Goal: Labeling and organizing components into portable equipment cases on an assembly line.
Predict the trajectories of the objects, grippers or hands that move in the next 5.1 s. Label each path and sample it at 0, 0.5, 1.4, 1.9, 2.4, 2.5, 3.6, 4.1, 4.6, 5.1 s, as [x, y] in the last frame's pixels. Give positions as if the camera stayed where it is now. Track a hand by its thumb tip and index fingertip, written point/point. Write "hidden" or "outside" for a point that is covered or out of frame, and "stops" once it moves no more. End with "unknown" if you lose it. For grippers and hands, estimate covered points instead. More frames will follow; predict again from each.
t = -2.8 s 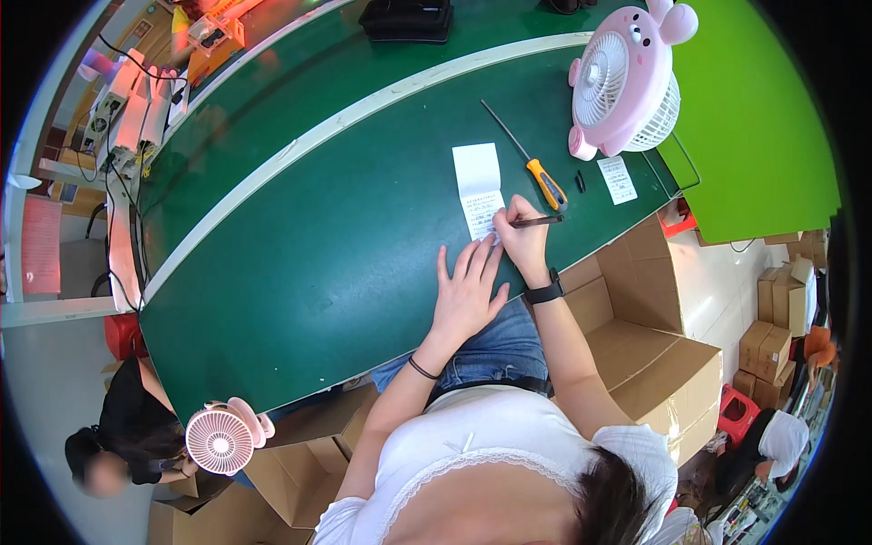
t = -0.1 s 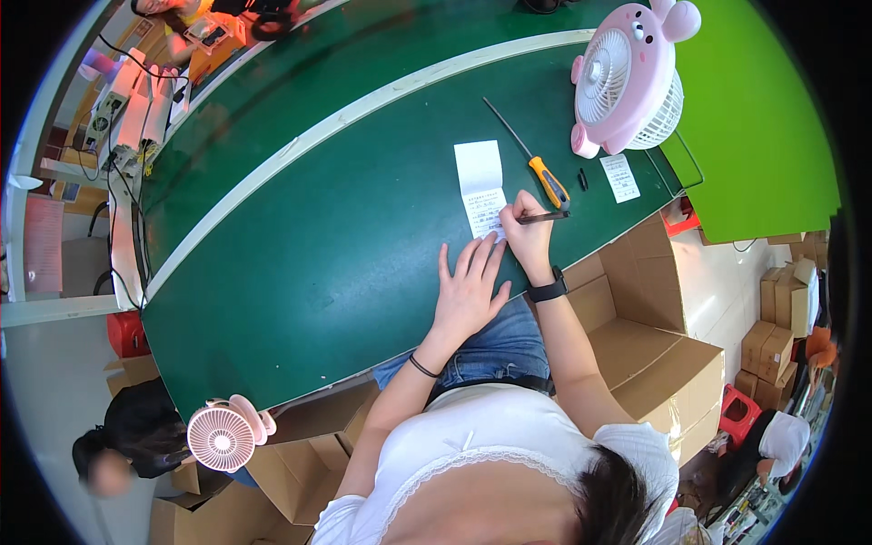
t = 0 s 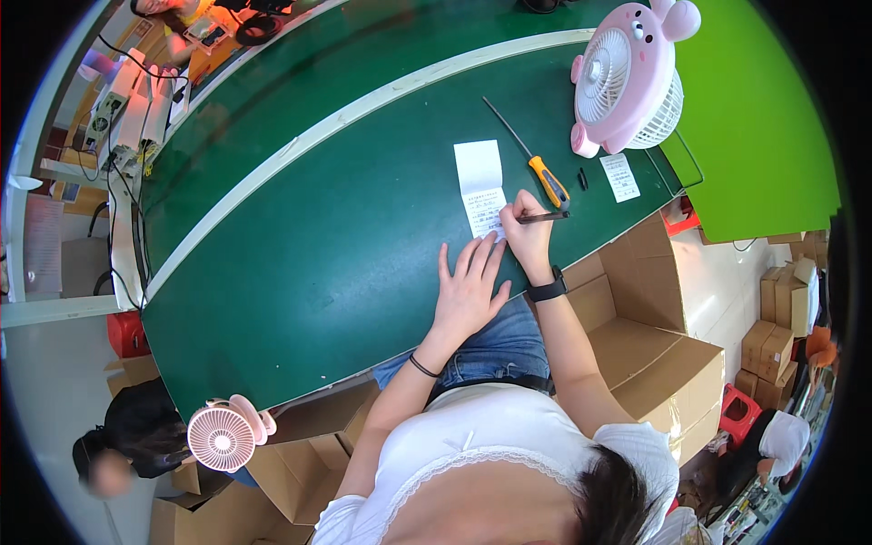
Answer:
small white notepad: hidden [483, 191] [483, 191] [469, 184] stops

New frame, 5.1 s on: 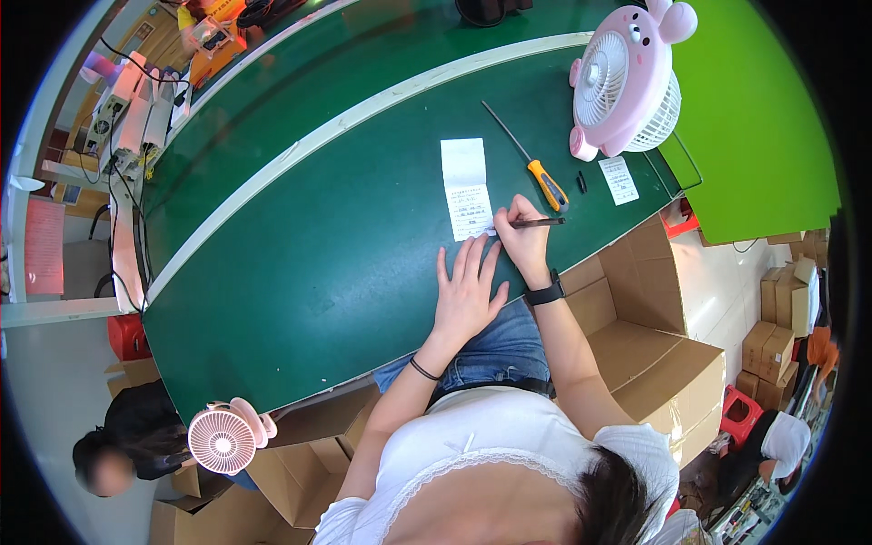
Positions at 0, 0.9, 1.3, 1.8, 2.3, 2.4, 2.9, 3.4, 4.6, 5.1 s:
small white notepad: [466, 188] [480, 202] [480, 203] [480, 203] [480, 203] [479, 203] [461, 207] [476, 211] stops
black pen: [530, 223] [549, 233] [552, 228] [553, 229] [553, 233] [556, 236] [539, 230] [530, 229] [522, 229] [516, 228]
left hand: [504, 284]/[494, 243] [491, 278]/[491, 258] [467, 258]/[460, 242] [465, 254]/[462, 240] [466, 245]/[461, 236] [460, 234]/[455, 230] [455, 232]/[451, 222] [478, 252]/[479, 233] [478, 258]/[467, 237] [477, 257]/[463, 232]
right hand: [498, 207]/[513, 223] [519, 194]/[529, 212] [524, 191]/[533, 209] [528, 192]/[535, 209] [528, 196]/[535, 211] [533, 195]/[540, 211] [513, 199]/[527, 204] [496, 206]/[512, 201] [485, 210]/[500, 218] [483, 210]/[497, 221]

